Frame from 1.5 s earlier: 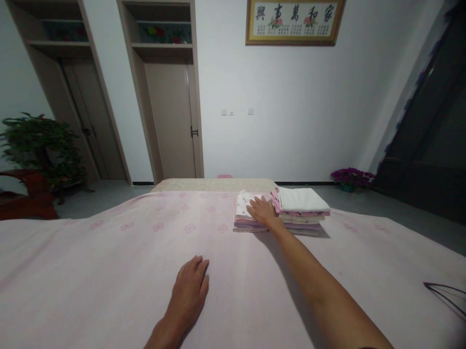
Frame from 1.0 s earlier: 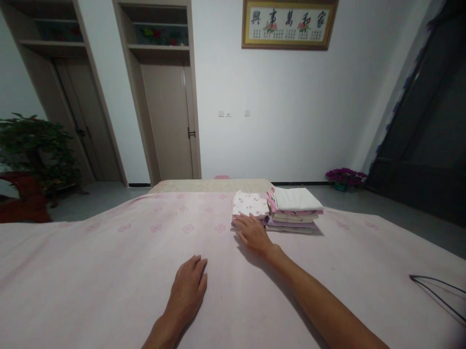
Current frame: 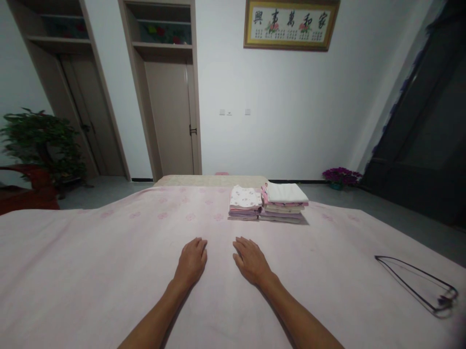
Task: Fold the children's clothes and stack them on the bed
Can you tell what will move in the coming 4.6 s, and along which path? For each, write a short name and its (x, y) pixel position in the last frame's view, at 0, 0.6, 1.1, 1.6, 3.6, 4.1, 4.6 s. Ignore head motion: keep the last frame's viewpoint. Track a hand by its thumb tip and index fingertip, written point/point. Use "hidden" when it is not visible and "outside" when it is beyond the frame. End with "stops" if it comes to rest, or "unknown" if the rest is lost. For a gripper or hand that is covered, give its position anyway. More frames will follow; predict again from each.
white patterned garment: (245, 197) (245, 197) (245, 197) (242, 193) hidden (125, 234) (124, 231)
right hand: (236, 255)/(233, 244) (238, 255)/(234, 244) (256, 208)/(256, 206) (246, 203)/(247, 202) (247, 230)/(246, 226) (253, 204)/(254, 204) (245, 202)/(248, 201)

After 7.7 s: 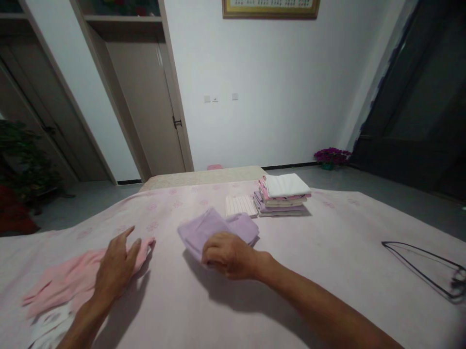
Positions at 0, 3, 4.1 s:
lavender garment: (216, 231) (77, 276) (77, 276)
cream striped garment: (240, 205) (238, 218) (235, 252)
left hand: (142, 241)/(138, 229) (140, 253)/(138, 241) (216, 248)/(216, 254)
right hand: (217, 256)/(207, 260) (235, 215)/(236, 222) (245, 233)/(239, 232)

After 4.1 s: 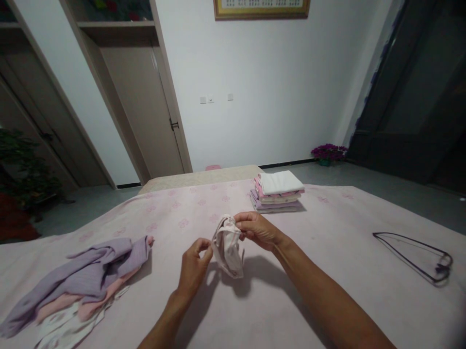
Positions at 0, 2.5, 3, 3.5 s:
cream striped garment: (229, 246) hidden hidden (86, 272)
white and peach garment: (280, 182) (233, 240) (219, 259) (232, 252)
right hand: (238, 228)/(232, 227) (247, 213)/(247, 218) (242, 254)/(233, 247) (270, 231)/(264, 223)

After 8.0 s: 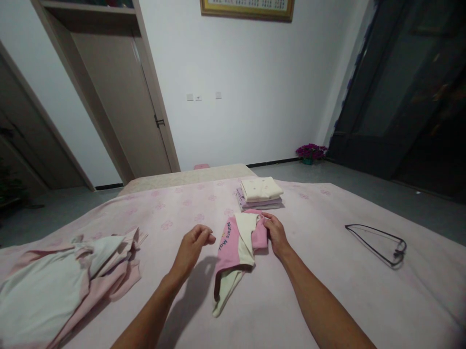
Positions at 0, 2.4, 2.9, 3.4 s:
pink and cream printed garment: (237, 247) hidden (66, 303) (68, 303)
cream patterned garment: (261, 188) (250, 187) (227, 246) (230, 247)
right hand: (263, 222)/(263, 215) (252, 189)/(249, 185) (232, 223)/(234, 226) (239, 224)/(238, 228)

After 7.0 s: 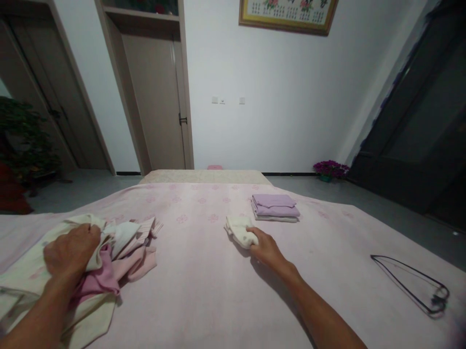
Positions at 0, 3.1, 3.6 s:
cream patterned garment: (241, 231) (103, 252) (103, 252)
right hand: (251, 249)/(245, 231) (268, 208)/(266, 205) (276, 190)/(272, 191)

